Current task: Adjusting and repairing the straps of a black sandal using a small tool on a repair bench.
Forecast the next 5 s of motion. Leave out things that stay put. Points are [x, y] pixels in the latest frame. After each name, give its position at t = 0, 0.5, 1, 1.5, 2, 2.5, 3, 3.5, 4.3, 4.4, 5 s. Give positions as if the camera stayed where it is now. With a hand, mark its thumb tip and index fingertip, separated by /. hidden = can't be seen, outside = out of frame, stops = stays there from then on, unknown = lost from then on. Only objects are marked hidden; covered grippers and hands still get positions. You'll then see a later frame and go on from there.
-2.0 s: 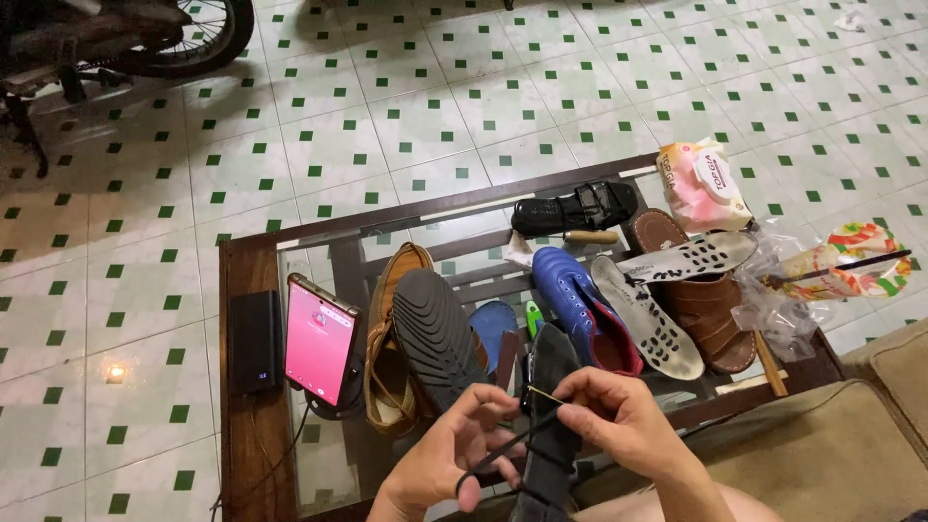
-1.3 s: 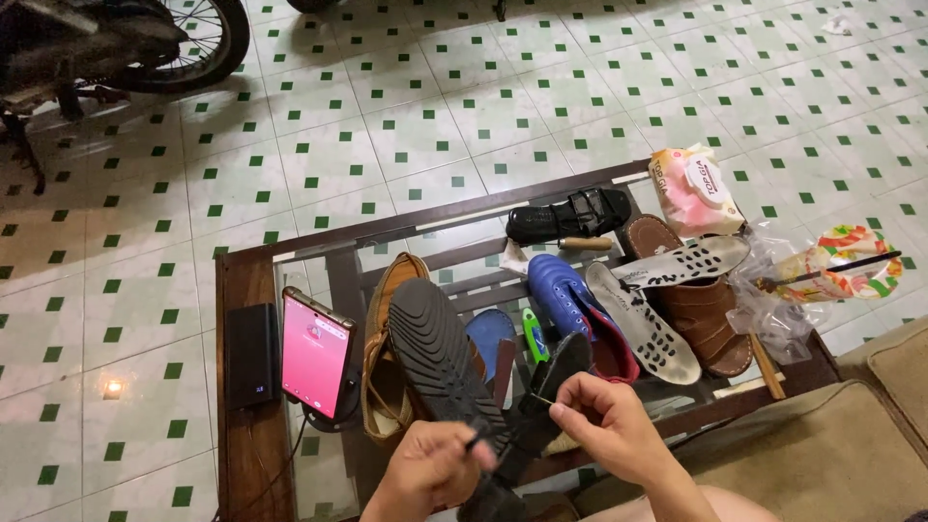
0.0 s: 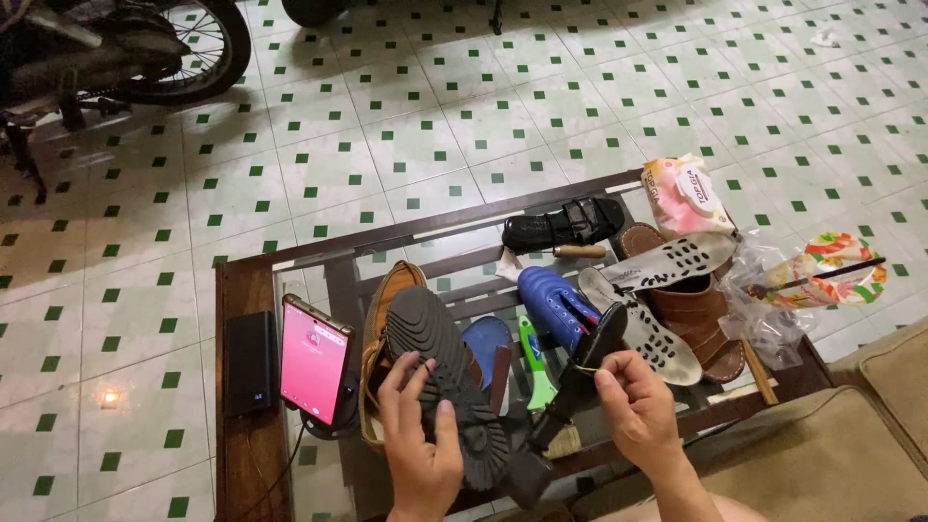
black strappy sandal: [570, 394] [613, 413] [579, 399] [524, 372] [459, 356] [462, 358] [483, 364] [507, 375] [502, 381] stops
small metal tool: [589, 370] [592, 372] [595, 375] [598, 378] [593, 365] [518, 351] [525, 368] stops
left hand: [442, 401]/[427, 359] [543, 431]/[557, 417] [581, 463]/[574, 433] [534, 434]/[508, 421] [469, 403]/[448, 396] [469, 410]/[447, 404] [479, 415]/[469, 413] [484, 409]/[482, 417] [478, 406]/[476, 419] [478, 406]/[475, 419] [482, 419]/[478, 425]
right hand: [603, 374]/[601, 385] [627, 370]/[610, 381] [610, 381]/[601, 373] [598, 374]/[589, 374] [574, 366]/[580, 351] [524, 370]/[523, 347] [497, 417]/[492, 401] [503, 417]/[504, 410] [610, 379]/[613, 343] [586, 397]/[586, 381] [513, 429]/[515, 424]

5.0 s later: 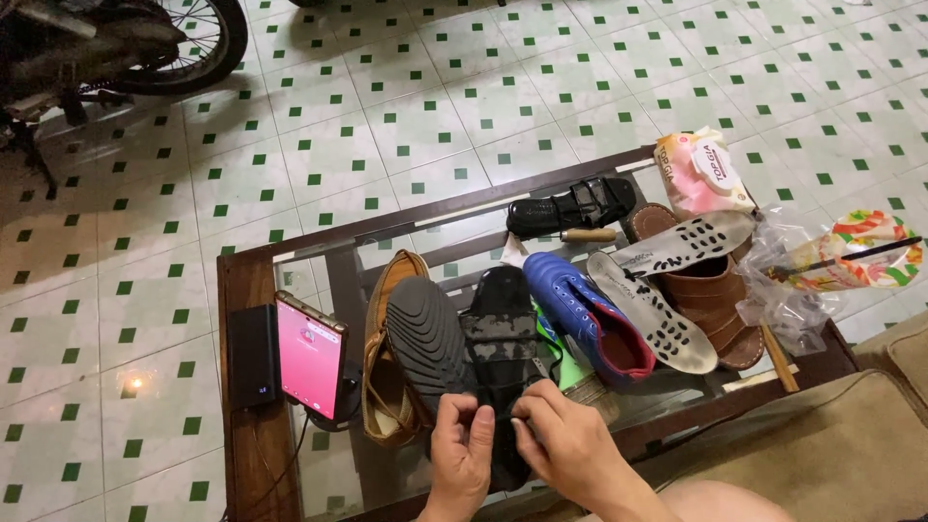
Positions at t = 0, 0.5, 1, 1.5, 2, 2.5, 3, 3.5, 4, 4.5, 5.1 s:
black strappy sandal: [503, 370] [517, 378] [516, 375] [514, 371] [510, 374] [511, 374] [491, 369] [517, 390] [521, 382] [521, 374] [530, 377]
left hand: [486, 411]/[483, 416] [490, 406]/[487, 420] [492, 409]/[489, 421] [498, 410]/[491, 420] [493, 410]/[488, 418] [494, 410]/[490, 420] [480, 400]/[476, 410] [488, 398]/[484, 417] [508, 422]/[495, 420] [517, 436]/[501, 413] [518, 435]/[505, 406]
right hand: [518, 422]/[519, 417] [528, 431]/[536, 438] [520, 437]/[519, 434] [519, 450]/[539, 444] [525, 445]/[531, 442] [515, 429]/[524, 433] [591, 446]/[582, 472] [709, 456]/[684, 418] [526, 436]/[519, 419] [530, 432]/[533, 433] [521, 434]/[511, 417]

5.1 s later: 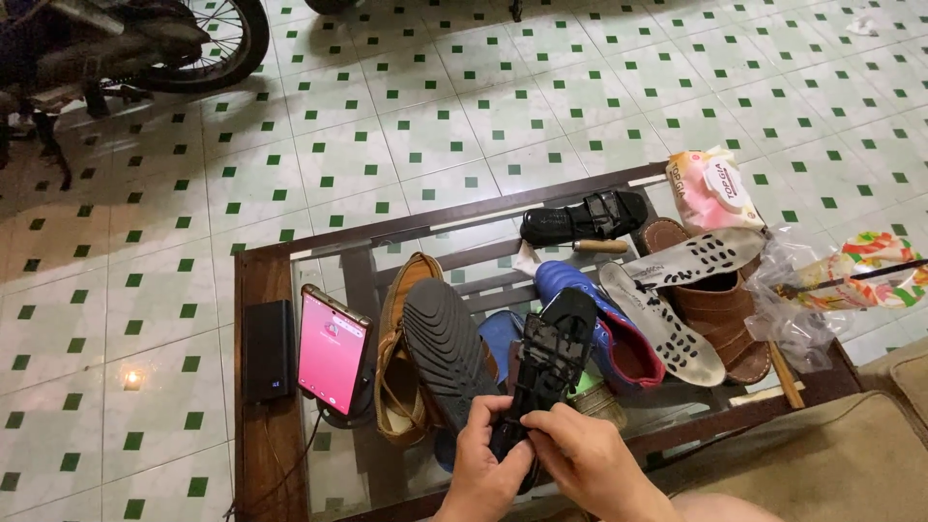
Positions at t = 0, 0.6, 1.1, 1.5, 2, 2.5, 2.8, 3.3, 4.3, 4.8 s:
black strappy sandal: [544, 380] [549, 383] [552, 383] [552, 382] [552, 380] [526, 371] [524, 371] [537, 385] [543, 378] [546, 377]
right hand: [534, 436]/[524, 418] [538, 446]/[547, 449] [536, 440]/[541, 439] [534, 426]/[549, 441] [564, 434]/[562, 430] [670, 462]/[663, 475] [847, 457]/[825, 460] [577, 420]/[570, 401] [538, 440]/[541, 417] [539, 426]/[538, 436]

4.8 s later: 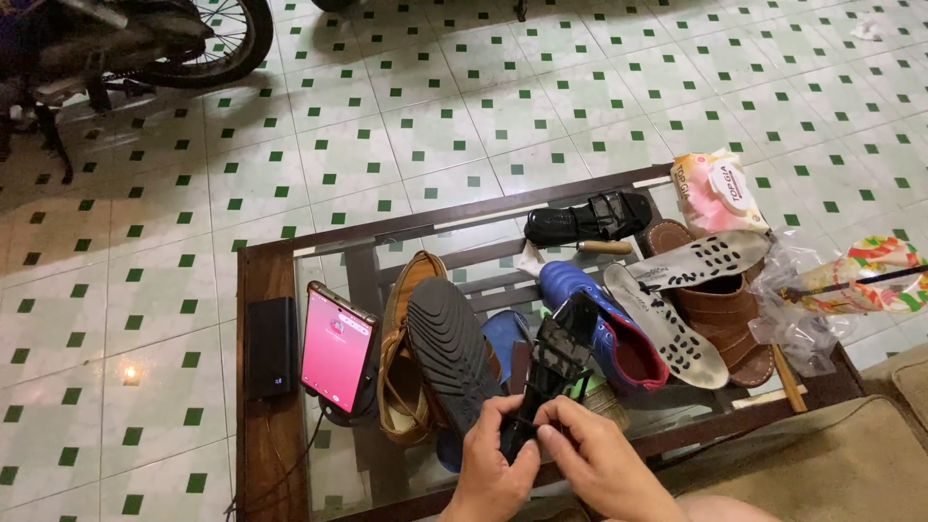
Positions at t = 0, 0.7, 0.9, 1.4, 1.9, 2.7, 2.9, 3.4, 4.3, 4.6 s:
left hand: [533, 435]/[523, 401] [540, 442]/[531, 407] [538, 443]/[530, 407] [536, 430]/[527, 404] [537, 427]/[536, 417] [545, 438]/[537, 441] [539, 444]/[537, 443] [539, 447]/[540, 438] [534, 450]/[532, 435] [530, 456]/[528, 440]
right hand: [541, 425]/[540, 435] [545, 439]/[557, 442] [547, 441]/[555, 443] [557, 442]/[547, 437] [550, 433]/[556, 412] [558, 441]/[563, 432] [551, 443]/[559, 436] [539, 443]/[552, 438] [552, 448]/[555, 450] [553, 458]/[569, 464]

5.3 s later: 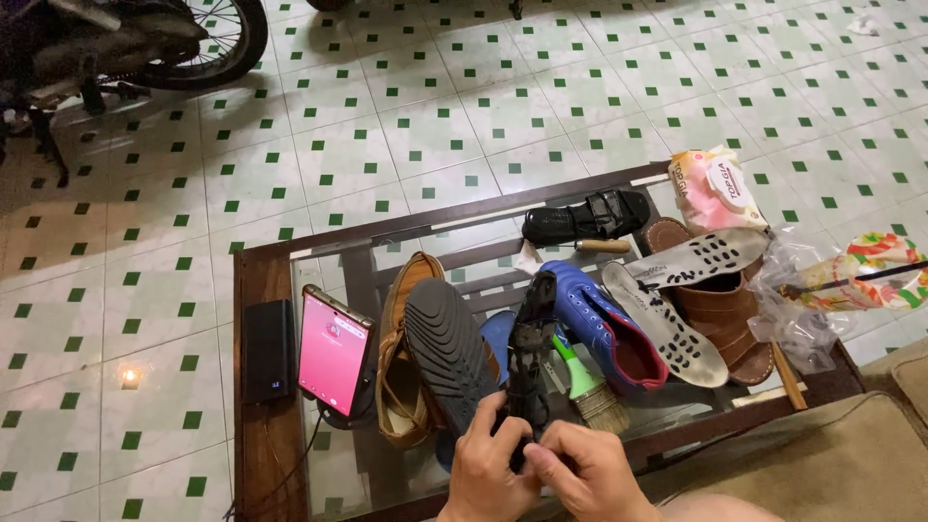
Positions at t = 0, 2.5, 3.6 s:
black strappy sandal: [528, 371] [500, 363] [550, 380]
left hand: [541, 442]/[524, 436] [504, 419]/[492, 425] [528, 442]/[515, 429]
right hand: [530, 450]/[545, 470] [491, 455]/[475, 440] [551, 440]/[563, 451]

